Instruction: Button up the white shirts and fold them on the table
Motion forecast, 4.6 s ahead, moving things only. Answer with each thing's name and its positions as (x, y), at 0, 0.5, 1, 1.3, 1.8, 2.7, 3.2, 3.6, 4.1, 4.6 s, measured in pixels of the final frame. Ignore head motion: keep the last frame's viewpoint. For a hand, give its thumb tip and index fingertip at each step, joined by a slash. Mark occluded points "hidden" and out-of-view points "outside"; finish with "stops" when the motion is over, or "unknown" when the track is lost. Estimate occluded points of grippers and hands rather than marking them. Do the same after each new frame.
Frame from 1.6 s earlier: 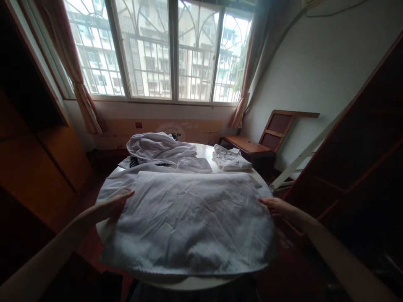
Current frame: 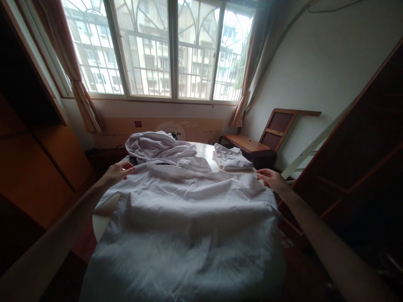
white long-sleeved shirt: (189, 226) (191, 214) (190, 197) (187, 199) (185, 198) (189, 195) (191, 195) (190, 192) (191, 189) (191, 188)
right hand: (255, 175)/(255, 174) (230, 178)/(231, 176) (236, 151)/(234, 151) (215, 156)/(221, 149) (197, 173)/(196, 168) (201, 173)/(202, 168) (210, 168)/(210, 166) (206, 152)/(207, 153) (205, 154)/(205, 155) (205, 155)/(203, 150)

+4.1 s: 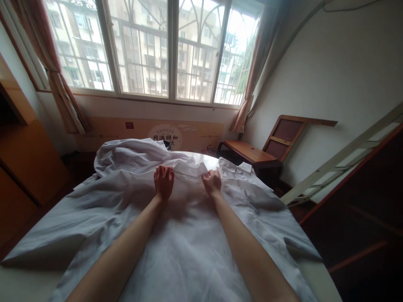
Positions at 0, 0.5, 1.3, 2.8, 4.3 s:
left hand: (170, 172)/(172, 170) (176, 176)/(176, 164) (178, 167)/(176, 166) (179, 179)/(181, 172) (186, 184)/(189, 178)
right hand: (206, 175)/(206, 175) (205, 176)/(204, 169) (203, 161)/(204, 159) (185, 169)/(186, 163) (194, 179)/(193, 176)

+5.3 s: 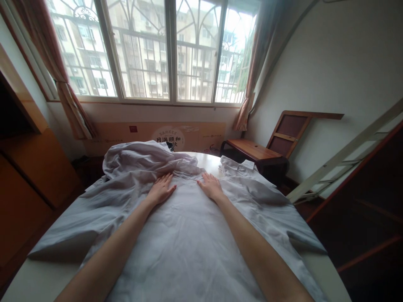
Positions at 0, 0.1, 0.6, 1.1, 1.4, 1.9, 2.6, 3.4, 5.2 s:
white long-sleeved shirt: (186, 233) (186, 234) (182, 236) (181, 236) (187, 240) (184, 248) (180, 252) (182, 258) (187, 247)
left hand: (175, 185)/(172, 175) (168, 185)/(165, 176) (155, 184)/(150, 175) (155, 184)/(150, 176) (156, 183)/(152, 175) outside/(213, 266) (114, 238)/(120, 217) (79, 256)/(95, 233) (143, 208)/(149, 201)
right hand: (198, 181)/(202, 174) (200, 181)/(204, 174) (199, 185)/(202, 176) (214, 215)/(212, 200) (245, 224)/(240, 208) (244, 224)/(240, 209) (241, 240)/(234, 220) (280, 265)/(265, 238) (255, 195)/(237, 190)

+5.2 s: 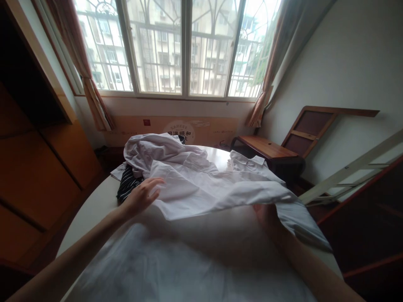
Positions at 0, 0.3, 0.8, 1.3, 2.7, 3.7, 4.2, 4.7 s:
white long-sleeved shirt: (196, 225) (198, 225) (195, 229) (195, 235) (192, 261) (192, 262) (194, 248) (198, 232)
left hand: (160, 190)/(164, 185) (162, 192)/(160, 182) (161, 194)/(160, 183) (161, 194)/(160, 185) (125, 212)/(128, 210) (125, 207)/(131, 202) (168, 188)/(164, 177) (167, 173)/(161, 166)

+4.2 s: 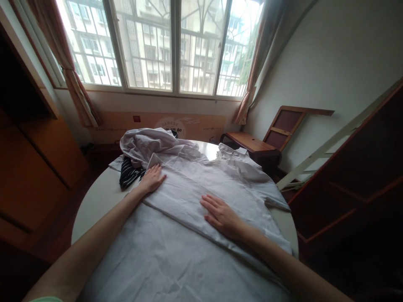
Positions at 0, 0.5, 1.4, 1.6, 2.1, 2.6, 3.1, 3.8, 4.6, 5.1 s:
white long-sleeved shirt: (190, 218) (193, 211) (192, 209) (192, 208) (191, 212) (191, 220) (192, 219) (193, 219) (190, 222) (184, 221)
left hand: (165, 175)/(161, 167) (163, 163)/(157, 158) (177, 177)/(172, 170) (204, 198)/(202, 186) (174, 180)/(171, 171) (166, 178)/(164, 170) (235, 235)/(236, 213) (192, 192)/(194, 185) (154, 176)/(162, 177) (157, 180)/(165, 179)

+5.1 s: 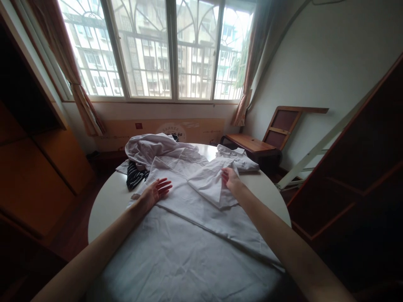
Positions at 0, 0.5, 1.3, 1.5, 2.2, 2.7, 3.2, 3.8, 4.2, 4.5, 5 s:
white long-sleeved shirt: (188, 218) (188, 221) (191, 225) (190, 227) (189, 225) (189, 226) (191, 221) (191, 211) (191, 210) (191, 209) (188, 209)
left hand: (161, 180)/(168, 179) (157, 178)/(165, 179) (149, 224)/(148, 211) (138, 233)/(140, 216) (118, 226)/(116, 216) (119, 235)/(122, 225) (120, 227)/(122, 226) (121, 232)/(122, 234) (150, 179)/(145, 187) (150, 179)/(147, 183) (150, 176)/(146, 182)
right hand: (223, 169)/(223, 168) (194, 218)/(189, 219) (234, 195)/(229, 190) (238, 189)/(231, 188) (252, 197)/(247, 197) (257, 200)/(252, 201) (249, 172)/(243, 168) (231, 165)/(231, 165) (227, 164)/(228, 165) (228, 162)/(229, 162) (223, 163)/(225, 162)

